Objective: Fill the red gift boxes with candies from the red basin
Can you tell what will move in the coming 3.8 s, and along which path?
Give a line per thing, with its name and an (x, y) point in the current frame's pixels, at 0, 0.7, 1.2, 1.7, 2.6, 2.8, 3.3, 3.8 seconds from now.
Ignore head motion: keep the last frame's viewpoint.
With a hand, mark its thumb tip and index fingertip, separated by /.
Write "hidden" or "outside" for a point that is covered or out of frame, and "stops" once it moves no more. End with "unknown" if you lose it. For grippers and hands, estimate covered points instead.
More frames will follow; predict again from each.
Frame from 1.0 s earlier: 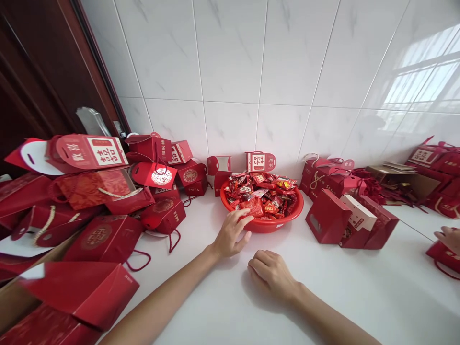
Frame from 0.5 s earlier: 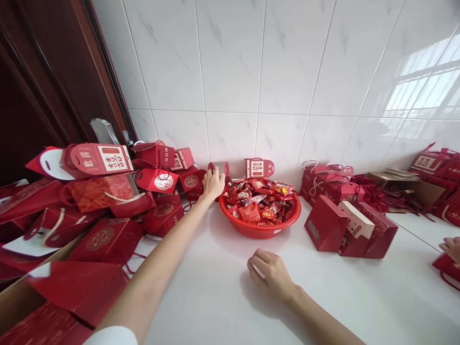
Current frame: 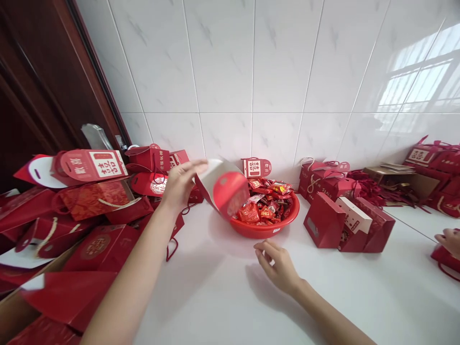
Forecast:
red gift box with white lining: (225, 190) (262, 278) (257, 274) (260, 267) (264, 267) (264, 267) (260, 265) (260, 265)
left hand: (207, 168)/(208, 165) (246, 280)/(260, 235) (241, 280)/(256, 241) unknown
right hand: (260, 251)/(255, 255) (269, 248)/(266, 235) (273, 241)/(269, 237) (273, 242)/(279, 253) (280, 268)/(285, 261) (280, 269)/(284, 259) (287, 244)/(283, 240) (288, 229)/(289, 239)

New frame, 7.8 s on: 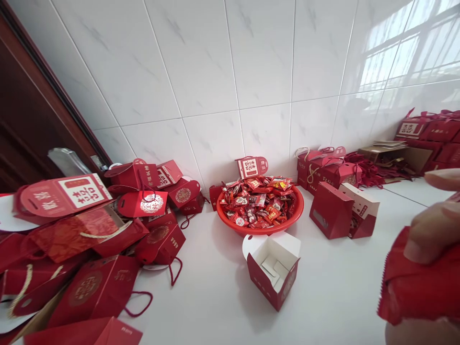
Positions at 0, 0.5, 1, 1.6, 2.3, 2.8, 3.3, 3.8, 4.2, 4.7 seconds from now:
handful of red wrapped candies with a large packet: hidden (292, 202) (269, 199) (285, 187) (277, 189) (287, 187) (289, 186) (289, 186) (283, 188) (281, 190)

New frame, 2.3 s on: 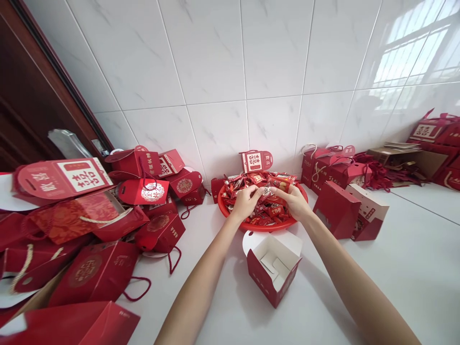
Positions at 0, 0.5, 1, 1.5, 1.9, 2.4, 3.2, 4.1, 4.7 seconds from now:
handful of red wrapped candies with a large packet: (282, 185) (293, 184) (295, 183) (295, 184) (289, 185) (286, 187) (281, 191) (282, 190) (282, 187)
left hand: (265, 187)/(258, 198) (259, 209)/(269, 202) (258, 212)/(264, 203) (267, 189)/(261, 200) (265, 185)/(256, 196) (266, 186)/(262, 187) (267, 187)/(263, 193) (267, 186)/(264, 186) (268, 190)/(262, 183)
right hand: (272, 186)/(269, 183) (284, 179)/(287, 177) (285, 179)/(289, 177) (284, 179)/(289, 177) (278, 183)/(281, 177) (276, 185)/(276, 178) (269, 190)/(269, 186) (276, 188)/(275, 180) (272, 189)/(274, 183)

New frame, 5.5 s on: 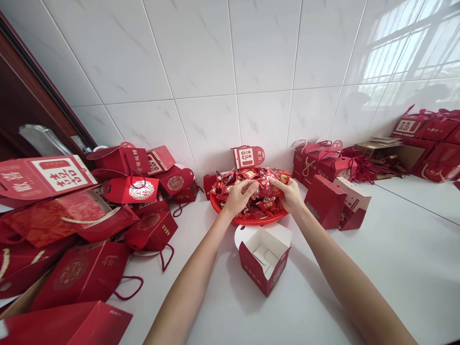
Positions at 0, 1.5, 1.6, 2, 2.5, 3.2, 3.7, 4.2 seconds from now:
red gift box with white lining: (264, 259) (265, 265) (265, 265) (264, 264) (269, 274) stops
handful of red wrapped candies with a large packet: (277, 181) (257, 257) (257, 261) (258, 271) (258, 271) hidden hidden hidden
left hand: (259, 182)/(259, 188) (247, 262)/(251, 239) (246, 264)/(251, 239) (244, 269)/(249, 240) (246, 295)/(249, 256) (272, 262)/(263, 221) (274, 255)/(274, 245) (268, 268)/(273, 263)
right hand: (269, 179)/(269, 177) (257, 238)/(254, 242) (262, 239)/(255, 242) (277, 241)/(274, 236) (281, 261)/(282, 253) (296, 270)/(287, 252) (287, 274)/(281, 251) (264, 282)/(266, 249)

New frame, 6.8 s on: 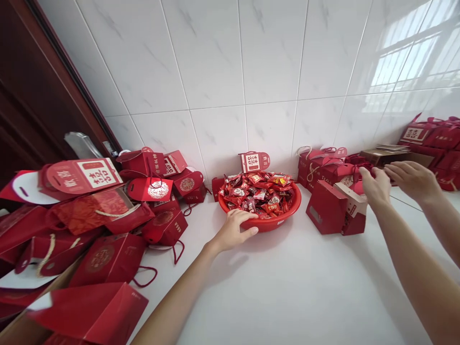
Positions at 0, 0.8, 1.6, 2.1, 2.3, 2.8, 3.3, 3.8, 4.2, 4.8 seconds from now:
red gift box with cord handles: (166, 225) (178, 226) (207, 242) (239, 250) (240, 251) (240, 257) (242, 256) (242, 260) (247, 258) (251, 256)
left hand: (258, 229)/(259, 219) (190, 228)/(186, 214) (193, 249)/(217, 225) (221, 254)/(248, 237) (222, 252)/(247, 230) (230, 259)/(235, 255) (242, 251)/(236, 257) (217, 270)/(234, 236) (224, 269)/(242, 236) (237, 217)/(242, 214)

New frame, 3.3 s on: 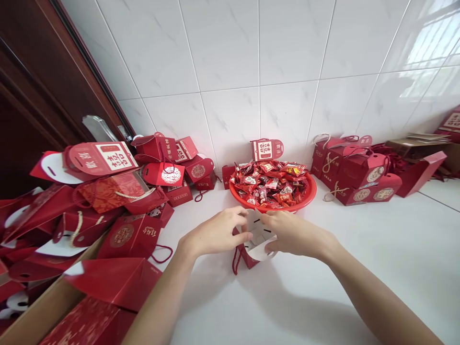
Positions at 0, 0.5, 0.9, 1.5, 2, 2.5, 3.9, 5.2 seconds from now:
small red and white wrapped candies: hidden hidden hidden hidden (250, 181) (251, 181) (270, 179) (274, 182)
left hand: (254, 237)/(248, 242) (229, 254)/(245, 222) (235, 252)/(253, 223) (249, 204)/(254, 201) (247, 185)/(251, 170) (248, 186)/(252, 174) (260, 196)/(260, 190) (263, 188)/(266, 182)
right hand: (269, 249)/(263, 238) (272, 259)/(281, 238) (275, 260)/(284, 240) (276, 186)/(279, 189) (258, 203)/(260, 196) (262, 194)/(268, 196) (272, 180)/(274, 177) (270, 178)/(276, 183)

